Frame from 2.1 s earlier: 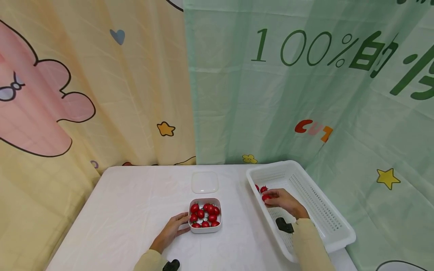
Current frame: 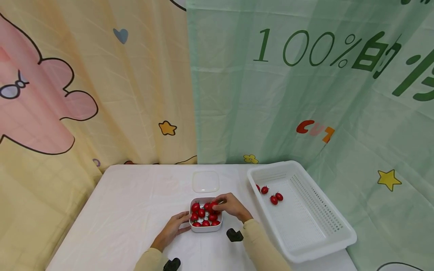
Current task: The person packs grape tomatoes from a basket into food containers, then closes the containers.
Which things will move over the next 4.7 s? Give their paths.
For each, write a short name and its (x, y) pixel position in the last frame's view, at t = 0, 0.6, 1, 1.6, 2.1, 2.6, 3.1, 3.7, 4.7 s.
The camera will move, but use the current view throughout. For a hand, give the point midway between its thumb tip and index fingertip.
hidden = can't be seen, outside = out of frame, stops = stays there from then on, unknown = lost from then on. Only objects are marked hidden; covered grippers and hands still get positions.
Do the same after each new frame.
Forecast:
red grape tomato: (214, 205) (205, 216) stops
right hand: (210, 206) (207, 209) (220, 199) (247, 188) (265, 188) (274, 191) (271, 197) (266, 202) (261, 205)

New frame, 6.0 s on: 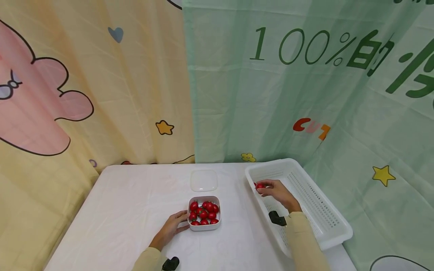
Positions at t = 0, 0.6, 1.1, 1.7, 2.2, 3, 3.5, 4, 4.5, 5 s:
red grape tomato: (259, 187) (238, 190) (221, 197) (215, 208) (211, 218) stops
red grape tomato: (256, 185) (256, 185) (256, 185) (256, 185) (256, 185) (256, 185) (256, 185) (256, 186) (259, 191) (260, 194)
right hand: (256, 188) (234, 192) (218, 198) (212, 211) (222, 200) (251, 182) (254, 180) (251, 182) (254, 189) (255, 192)

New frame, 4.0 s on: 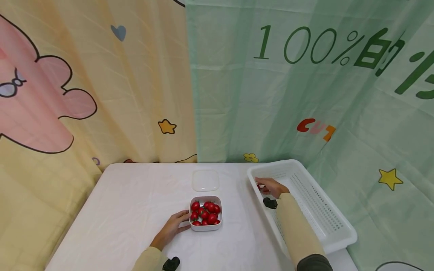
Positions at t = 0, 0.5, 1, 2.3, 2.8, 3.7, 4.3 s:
red grape tomato: (258, 187) (262, 191) (263, 195) (258, 186) (243, 188) (216, 203) (203, 213)
right hand: (254, 182) (256, 189) (257, 193) (255, 187) (240, 190) (211, 205) (199, 215)

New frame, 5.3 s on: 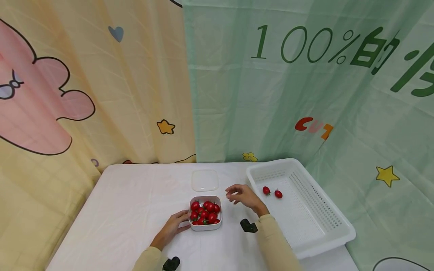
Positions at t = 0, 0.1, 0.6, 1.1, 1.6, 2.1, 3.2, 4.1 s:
right hand: (224, 195) (228, 192) (245, 185) (256, 183) (263, 182) (265, 186) (260, 197) (260, 194)

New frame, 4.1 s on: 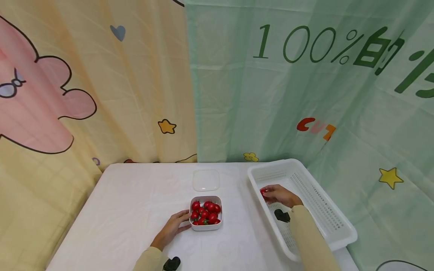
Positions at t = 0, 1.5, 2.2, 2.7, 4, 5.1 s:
red grape tomato: (263, 193) (247, 190) (226, 193) (212, 197) (203, 203) (203, 203)
right hand: (261, 195) (244, 192) (222, 195) (208, 199) (227, 185) (259, 179)

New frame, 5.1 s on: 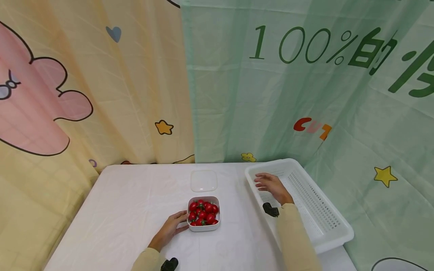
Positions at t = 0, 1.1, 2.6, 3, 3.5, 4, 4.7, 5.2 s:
red grape tomato: hidden (276, 194) (263, 198) (262, 196) (262, 192) (256, 190) (229, 198) (217, 204)
right hand: (256, 179) (273, 187) (258, 200) (257, 197) (258, 193) (252, 189) (224, 198) (212, 205)

